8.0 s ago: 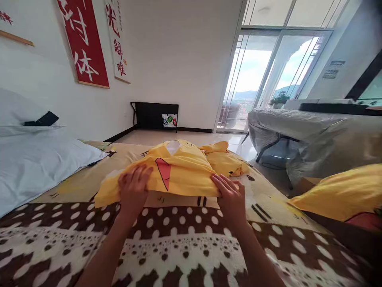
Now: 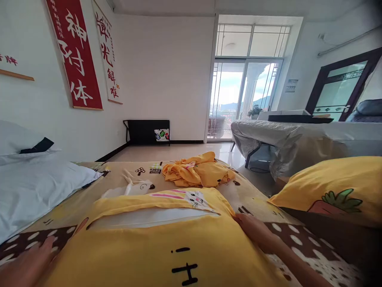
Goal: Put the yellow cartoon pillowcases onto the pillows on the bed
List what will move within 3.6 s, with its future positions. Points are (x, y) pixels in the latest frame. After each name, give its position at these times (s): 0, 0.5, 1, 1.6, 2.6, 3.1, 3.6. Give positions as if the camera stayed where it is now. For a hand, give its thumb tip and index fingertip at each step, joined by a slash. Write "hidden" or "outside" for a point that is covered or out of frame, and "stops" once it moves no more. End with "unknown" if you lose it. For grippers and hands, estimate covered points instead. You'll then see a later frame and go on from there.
yellow rabbit-print pillowcase: (158, 242) (162, 230) (158, 209) (156, 211) (155, 211) (154, 214) (154, 213)
white pillow insert: (152, 218) (172, 214) (172, 214) (172, 214) (161, 223) (156, 226) (152, 225)
right hand: (235, 216)/(235, 222) (202, 186)/(201, 186) (204, 193)/(201, 191) (208, 200)/(202, 199) (212, 199)/(206, 195) (215, 203)/(207, 197) (217, 199)/(210, 196)

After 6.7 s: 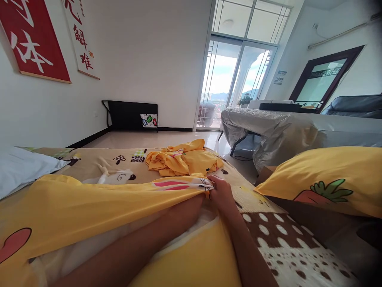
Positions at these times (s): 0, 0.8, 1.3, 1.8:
white pillow insert: (122, 243) (154, 248) (156, 250) (158, 237)
left hand: (202, 199)/(210, 189) (211, 210)/(209, 210) (201, 202)/(210, 199) (200, 203)/(204, 200)

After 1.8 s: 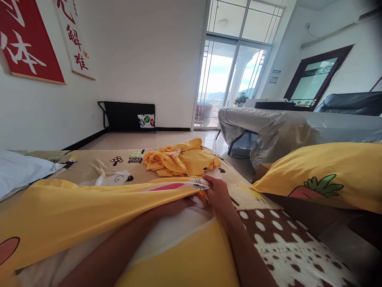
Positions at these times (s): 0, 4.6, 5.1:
right hand: (206, 189)/(198, 186) (210, 175)/(202, 182) (213, 178)/(207, 176)

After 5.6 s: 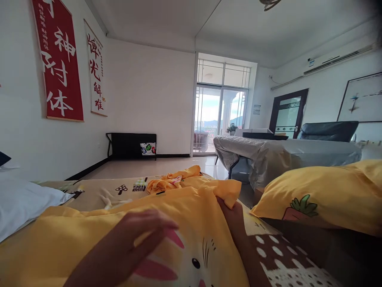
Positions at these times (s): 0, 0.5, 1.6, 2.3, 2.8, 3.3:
yellow rabbit-print pillowcase: (131, 239) (134, 254) (107, 249) (104, 255) (82, 283) outside
right hand: (214, 198)/(216, 206) (227, 203)/(222, 207) (206, 186)/(202, 185) (219, 189)/(215, 202) (197, 214)/(197, 200) (206, 204)/(203, 191)

